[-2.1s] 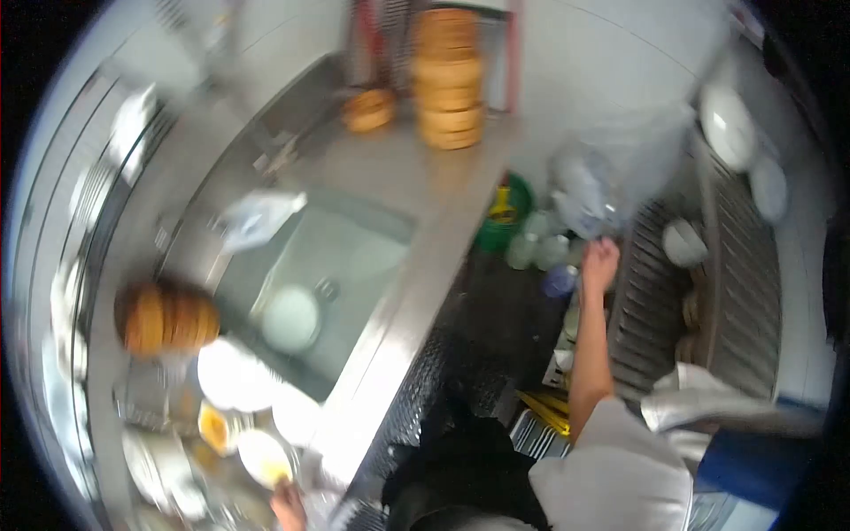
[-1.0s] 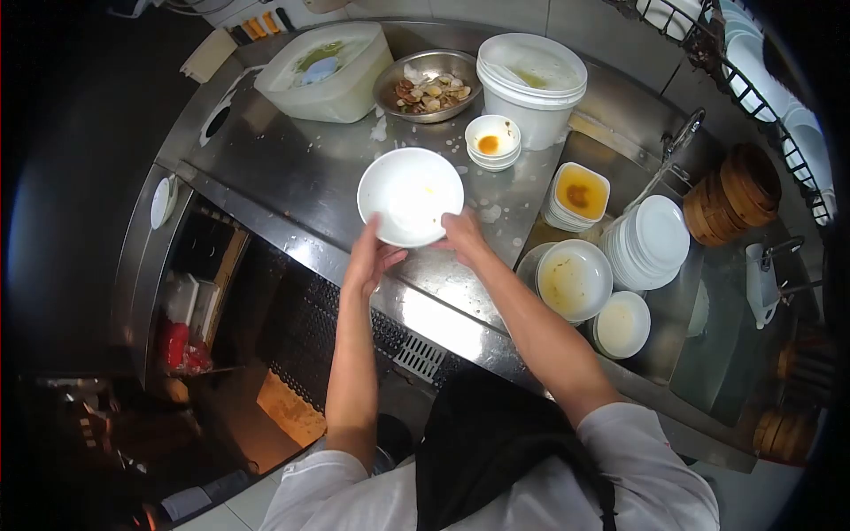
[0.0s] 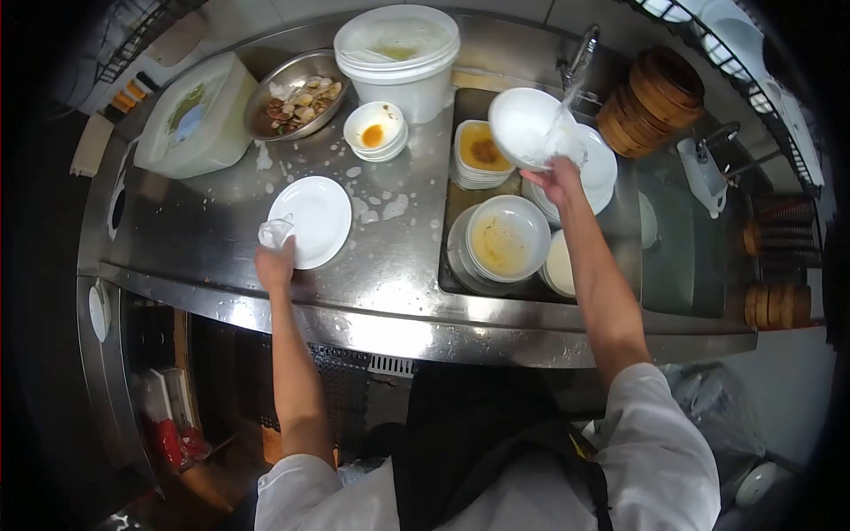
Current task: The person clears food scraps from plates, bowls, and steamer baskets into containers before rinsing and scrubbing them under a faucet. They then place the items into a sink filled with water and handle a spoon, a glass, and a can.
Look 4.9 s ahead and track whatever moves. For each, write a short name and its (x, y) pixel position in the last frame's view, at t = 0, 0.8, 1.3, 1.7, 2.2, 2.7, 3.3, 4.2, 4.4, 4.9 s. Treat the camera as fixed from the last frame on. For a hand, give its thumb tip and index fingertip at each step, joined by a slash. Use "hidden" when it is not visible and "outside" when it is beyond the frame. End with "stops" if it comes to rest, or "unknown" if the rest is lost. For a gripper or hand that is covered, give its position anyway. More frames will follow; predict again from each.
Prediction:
small white bowl: (534, 129) (587, 262) (580, 264) stops
flat white plate: (309, 222) (414, 254) (499, 218) (548, 158) (582, 160) stops
crumpled white napkin: (275, 235) (354, 255) (444, 206) (311, 109) (303, 104) (297, 100) stops
translucent white liner sheet: (326, 218) (379, 244) (467, 201) (342, 100) (375, 57) (382, 59) (421, 14) (415, 9) stops
blue and green sponge: hidden hidden hidden hidden hidden hidden hidden hidden (419, 28) (520, 198)
wide white bowl: (509, 238) (509, 238) (509, 238) (509, 238) (509, 238) (509, 238) (509, 238) (510, 237) (516, 231) (545, 180)
left hand: (289, 239)/(267, 247) (376, 266)/(367, 251) (459, 216)/(456, 207) (326, 121)/(316, 127) (352, 57)/(352, 44) (368, 63)/(379, 48) (415, 14)/outside (408, 75)/(408, 72) (424, 36)/(416, 24) (531, 203)/(526, 187)
right hand: (547, 161)/(544, 147) (606, 238)/(601, 227) (551, 202)/(546, 197) (565, 176)/(563, 172) (578, 186)/(569, 193) (601, 199)/(597, 198) (632, 162)/(624, 162) (546, 228)/(549, 223) (551, 227)/(554, 223) (574, 196)/(586, 172)

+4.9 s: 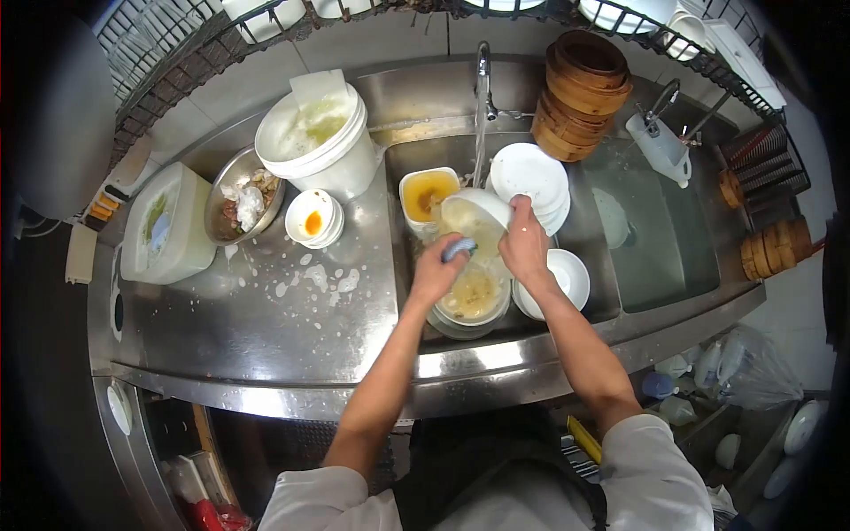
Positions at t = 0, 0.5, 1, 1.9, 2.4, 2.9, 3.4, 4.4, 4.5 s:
blue and green sponge: (458, 248) (498, 277) (458, 268) (340, 322) (266, 356) (313, 129) (359, 164) (464, 252) (488, 228)
wide white bowl: (475, 226) (493, 251) (497, 224) (435, 265) (353, 300) (313, 310) stops
wide white bowl: (471, 292) (471, 292) (471, 292) (471, 292) (471, 292) (468, 283) (469, 281) (501, 262) (477, 272)
left hand: (469, 251)/(463, 235) (506, 267)/(505, 253) (470, 258)/(447, 252) (405, 280)/(428, 262) (259, 354)/(274, 334) (319, 134)/(308, 124) (333, 139)/(328, 134) (479, 261)/(479, 243) (492, 252)/(489, 233)
right hand: (512, 231)/(519, 201) (522, 241)/(532, 233) (534, 243)/(542, 223) (462, 268)/(461, 255) (381, 278)/(384, 262) (498, 263)/(506, 260) (495, 253)/(496, 248) (534, 247)/(539, 229) (524, 253)/(529, 242)

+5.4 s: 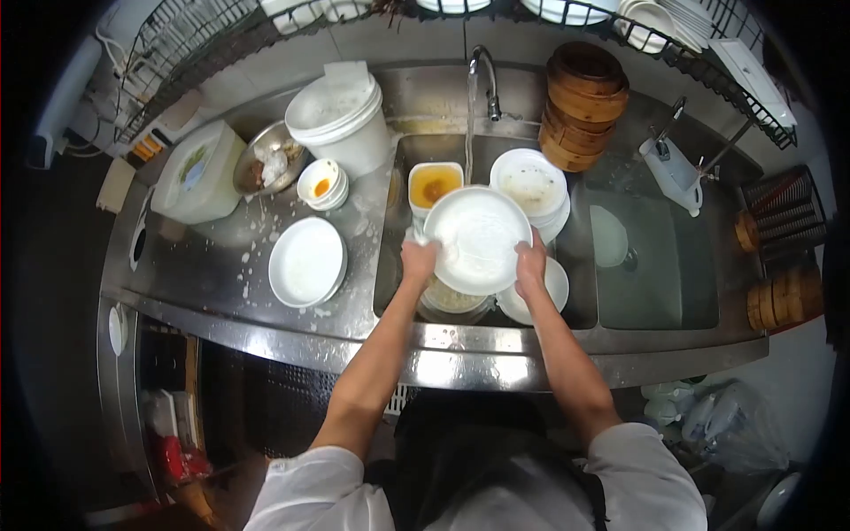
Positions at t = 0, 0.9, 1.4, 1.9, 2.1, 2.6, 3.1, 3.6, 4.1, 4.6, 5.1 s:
blue and green sponge: (418, 236) (378, 231) (286, 293) (311, 111) (334, 107) (329, 97) (323, 84) (462, 234) (486, 266) (413, 224) (341, 263)
wide white bowl: (477, 240) (430, 213) (329, 233) (302, 254) stops
wide white bowl: (454, 299) (454, 299) (454, 299) (454, 299) (454, 299) (446, 274) (454, 228) (491, 242) (495, 248) (480, 220) (373, 207)
left hand: (444, 249)/(433, 238) (401, 234)/(390, 225) (271, 284)/(291, 270) (305, 117)/(303, 105) (335, 112)/(329, 101) (344, 128)/(339, 126) (336, 89)/(323, 80) (474, 243)/(476, 229) (486, 267)/(491, 244) (447, 242)/(429, 231) (317, 244)/(336, 230)
right hand: (514, 245)/(520, 222) (477, 226)/(483, 210) (370, 223)/(378, 221) (335, 233)/(350, 220) (401, 227)/(409, 225) (483, 266)/(488, 262) (488, 235)/(492, 221) (525, 240)/(538, 228) (528, 243)/(535, 240) (513, 236)/(526, 224) (406, 213)/(407, 206)

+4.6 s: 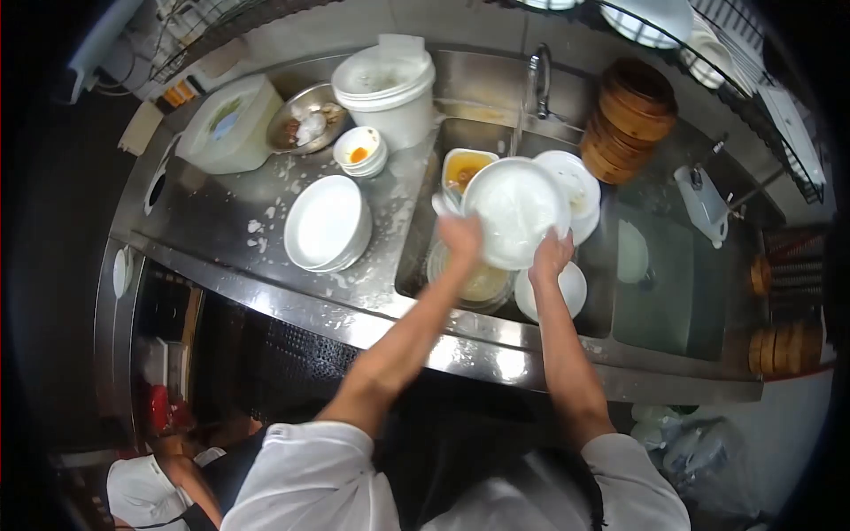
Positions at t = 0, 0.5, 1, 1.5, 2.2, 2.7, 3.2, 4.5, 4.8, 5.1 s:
blue and green sponge: (448, 206) (374, 231) (334, 73) (350, 63) (371, 52) (459, 224) (487, 249) hidden (268, 281) (249, 188)
wide white bowl: (515, 212) (420, 180) (322, 209) (315, 220) (315, 220) (315, 220) (315, 220) (315, 220) hidden hidden
wide white bowl: (475, 279) (475, 279) (475, 279) (473, 265) (455, 258) (496, 237) (508, 239) (378, 204) (312, 191) (300, 221)
left hand: (479, 228)/(462, 215) (353, 208)/(374, 197) (331, 74)/(329, 62) (395, 90)/(385, 88) (384, 56)/(366, 46) (472, 243)/(467, 234) (493, 258)/(499, 239) (344, 236)/(370, 220) (249, 280)/(276, 258) (229, 187)/(260, 170)
right hand: (545, 235)/(559, 225) (445, 193)/(446, 186) (341, 185)/(352, 175) (493, 251)/(503, 253) (486, 253)/(488, 236) (526, 239)/(539, 233) (543, 239)/(548, 241) (416, 193)/(423, 183) (355, 173)/(361, 157) (337, 182)/(348, 168)

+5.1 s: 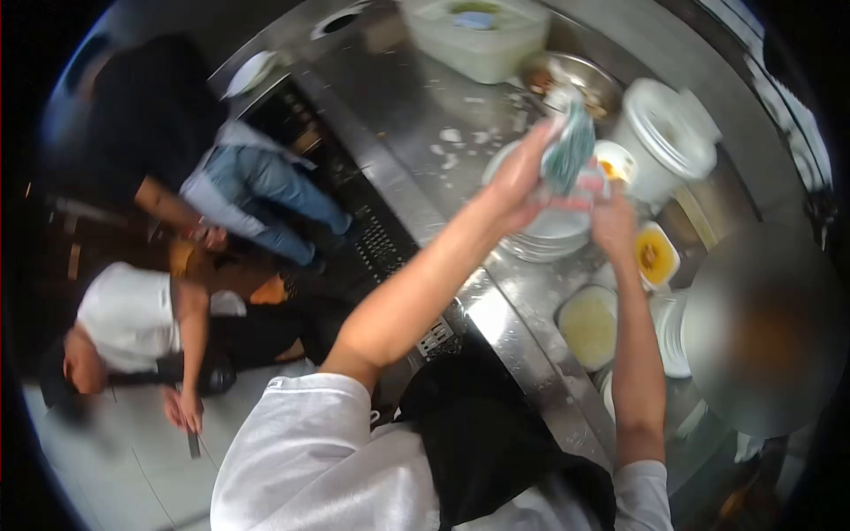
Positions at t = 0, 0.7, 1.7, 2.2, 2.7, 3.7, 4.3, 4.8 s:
blue and green sponge: (568, 146) hidden (703, 122) (654, 294) (675, 297) hidden (586, 275) (595, 273)
large shallow white bowl: (591, 327) (601, 320) (603, 321) (653, 350) (660, 362) (667, 295) (571, 176) (550, 175)
left hand: (558, 126)/(585, 137) (667, 145)/(656, 133) (705, 137)/(698, 113) (641, 325)/(651, 312) (667, 326)/(679, 308) (648, 283)/(662, 289) (588, 290)/(600, 270) (592, 289)/(609, 271)
right hand: (600, 194)/(610, 187) (617, 312)/(625, 307) (620, 333)/(630, 329) (670, 371)/(667, 366) (679, 382)/(674, 375) (670, 315)/(666, 308) (630, 185)/(625, 182) (637, 228)/(629, 224)

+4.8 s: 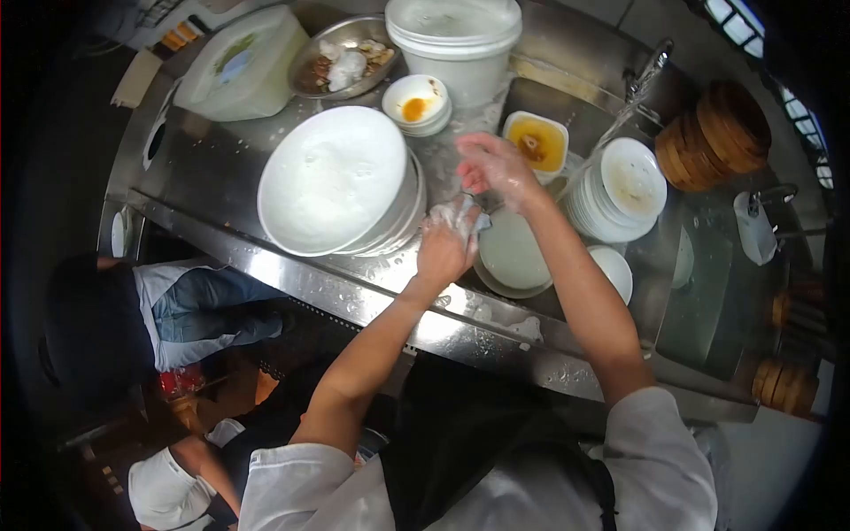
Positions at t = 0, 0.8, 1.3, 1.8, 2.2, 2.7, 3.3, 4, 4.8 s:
blue and green sponge: (464, 219) (470, 216) (541, 221) (641, 236) (593, 280) (633, 296) (677, 315) (553, 284) hidden
large shallow white bowl: (513, 250) (512, 251) (573, 244) (594, 263) (639, 232) (662, 278) (708, 285) hidden hidden
left hand: (472, 237)/(476, 207) (476, 237)/(483, 207) (553, 244)/(559, 226) (634, 256)/(652, 230) (617, 260)/(610, 244) (679, 236)/(683, 243) (687, 298)/(681, 299) (548, 255)/(558, 261) (471, 38)/(458, 38)
right hand: (467, 150)/(461, 149) (536, 234)/(541, 225) (615, 261)/(613, 254) (648, 269)/(640, 259) (663, 273)/(660, 261) (687, 294)/(678, 285) (695, 300)/(694, 300) (691, 292)/(691, 292) (544, 225)/(554, 208)

